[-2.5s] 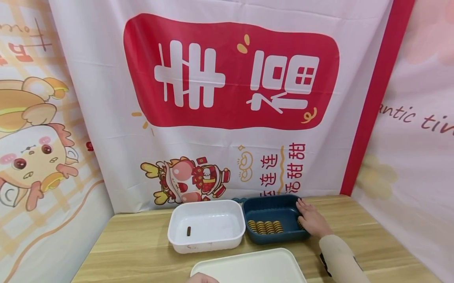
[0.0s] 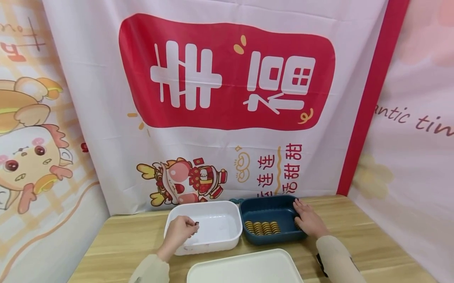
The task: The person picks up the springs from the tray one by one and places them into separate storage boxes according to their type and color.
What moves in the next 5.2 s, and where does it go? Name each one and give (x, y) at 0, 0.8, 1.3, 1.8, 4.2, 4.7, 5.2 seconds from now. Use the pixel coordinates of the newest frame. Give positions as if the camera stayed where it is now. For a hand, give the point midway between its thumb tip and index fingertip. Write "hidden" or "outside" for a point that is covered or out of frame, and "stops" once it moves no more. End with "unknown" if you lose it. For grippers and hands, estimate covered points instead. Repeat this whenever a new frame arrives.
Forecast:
small brown spring: (196, 225) hidden hidden (191, 234) (218, 238) stops

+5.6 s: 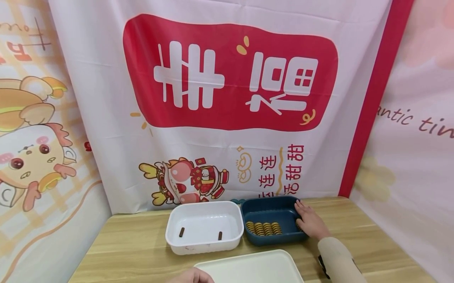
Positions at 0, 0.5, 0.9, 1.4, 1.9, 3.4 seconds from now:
small brown spring: hidden hidden (208, 278) (199, 253) (194, 232) hidden
left hand: outside (211, 281) (209, 272) (199, 247) (193, 230) (184, 229)

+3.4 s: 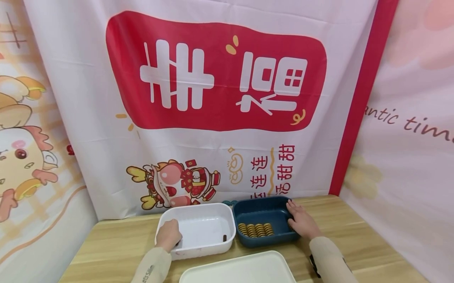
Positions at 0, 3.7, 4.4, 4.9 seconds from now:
small brown spring: hidden hidden (214, 281) (208, 267)

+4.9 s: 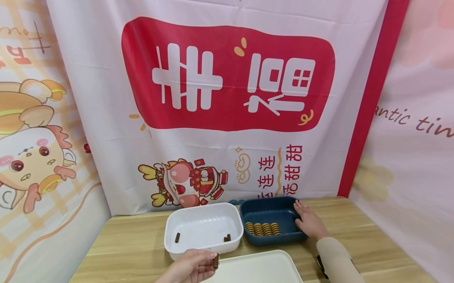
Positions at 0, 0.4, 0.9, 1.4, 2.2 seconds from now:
small brown spring: (216, 262) (211, 252) (203, 238) (191, 233) (188, 238)
left hand: (214, 254) (208, 245) (200, 233) (189, 230) (184, 230)

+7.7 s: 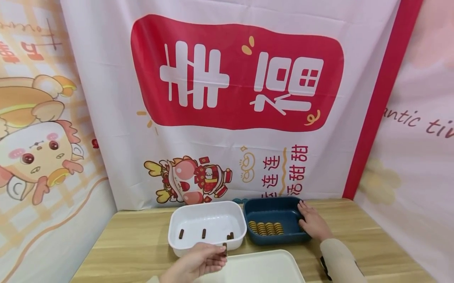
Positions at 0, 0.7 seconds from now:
small brown spring: (225, 250) (195, 229)
left hand: (224, 250) (193, 233)

